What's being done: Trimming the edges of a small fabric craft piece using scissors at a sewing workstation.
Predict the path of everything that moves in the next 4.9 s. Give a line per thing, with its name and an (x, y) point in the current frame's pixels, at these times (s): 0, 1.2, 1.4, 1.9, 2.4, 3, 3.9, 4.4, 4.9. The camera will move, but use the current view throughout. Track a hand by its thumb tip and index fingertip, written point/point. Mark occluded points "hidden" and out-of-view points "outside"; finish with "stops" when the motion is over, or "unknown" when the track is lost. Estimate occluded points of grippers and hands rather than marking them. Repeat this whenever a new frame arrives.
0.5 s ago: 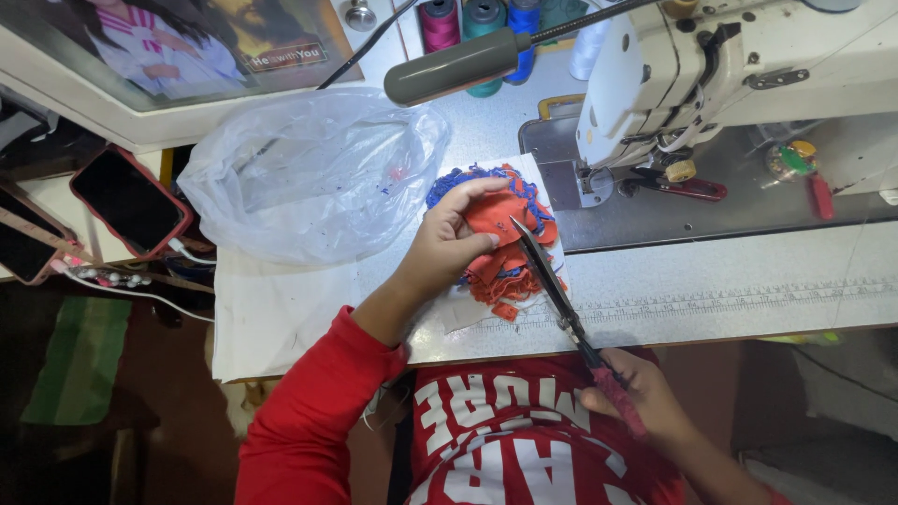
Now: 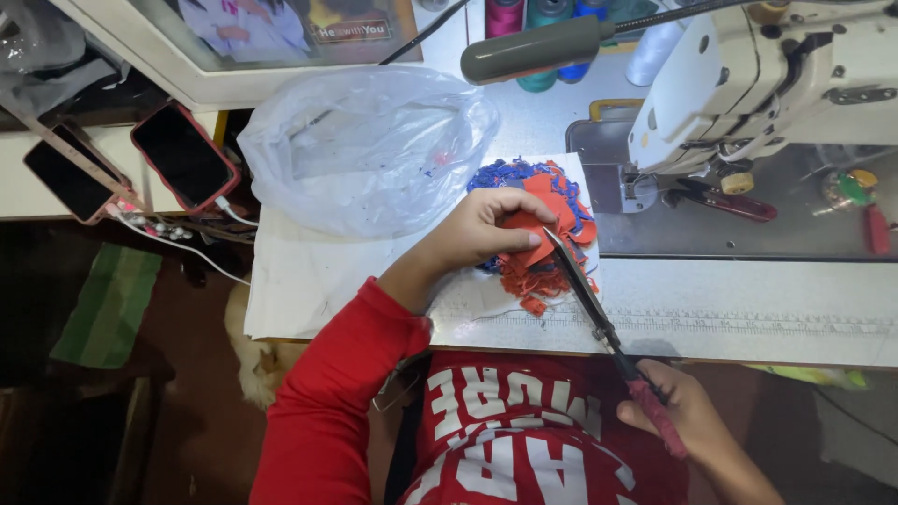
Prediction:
large scissors with red-wrapped handle: (609, 338) (594, 334) (591, 334) (586, 332) (610, 332) (599, 349) (596, 345) stops
small orange fabric piece: (528, 236) (533, 257) (533, 261) (537, 277) (490, 251) (514, 238) stops
left hand: (540, 240)/(550, 221) (539, 268)/(555, 235) (541, 273)/(558, 236) (545, 292)/(571, 253) (486, 262)/(521, 222) (517, 215)/(505, 211) (525, 214)/(512, 210) (519, 248)/(523, 228) (510, 254)/(529, 237)
right hand: (616, 407)/(643, 401) (598, 407)/(638, 404) (597, 409)/(637, 403) (598, 411)/(628, 401) (616, 410)/(647, 401) (619, 431)/(645, 413) (609, 419)/(637, 408) stops

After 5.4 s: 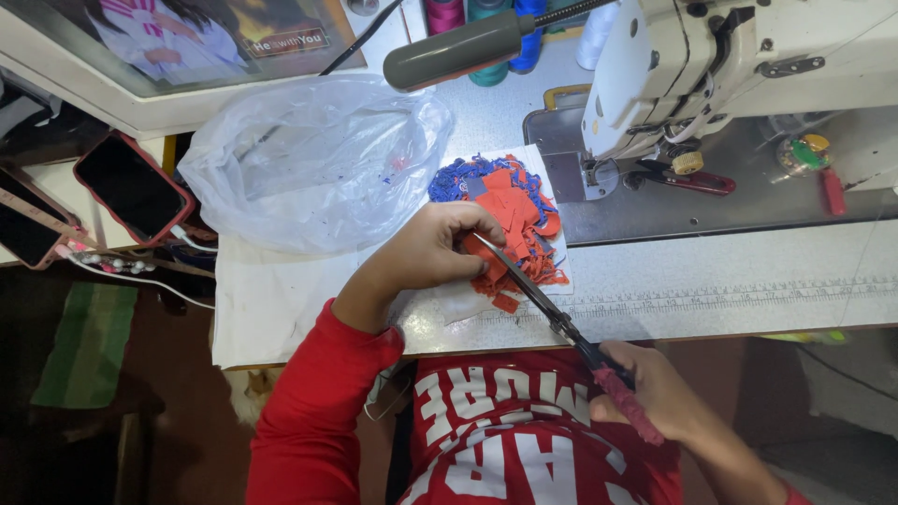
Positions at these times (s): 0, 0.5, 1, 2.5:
large scissors with red-wrapped handle: (565, 327) (561, 331) (548, 331) (782, 206)
small orange fabric piece: (481, 255) (480, 267) (490, 285) hidden
left hand: (474, 262)/(498, 246) (480, 284)/(498, 255) (490, 306)/(514, 280) (439, 247)/(449, 238)
right hand: (584, 410)/(611, 387) (579, 404)/(625, 390) (572, 418)/(579, 388) (748, 263)/(808, 256)

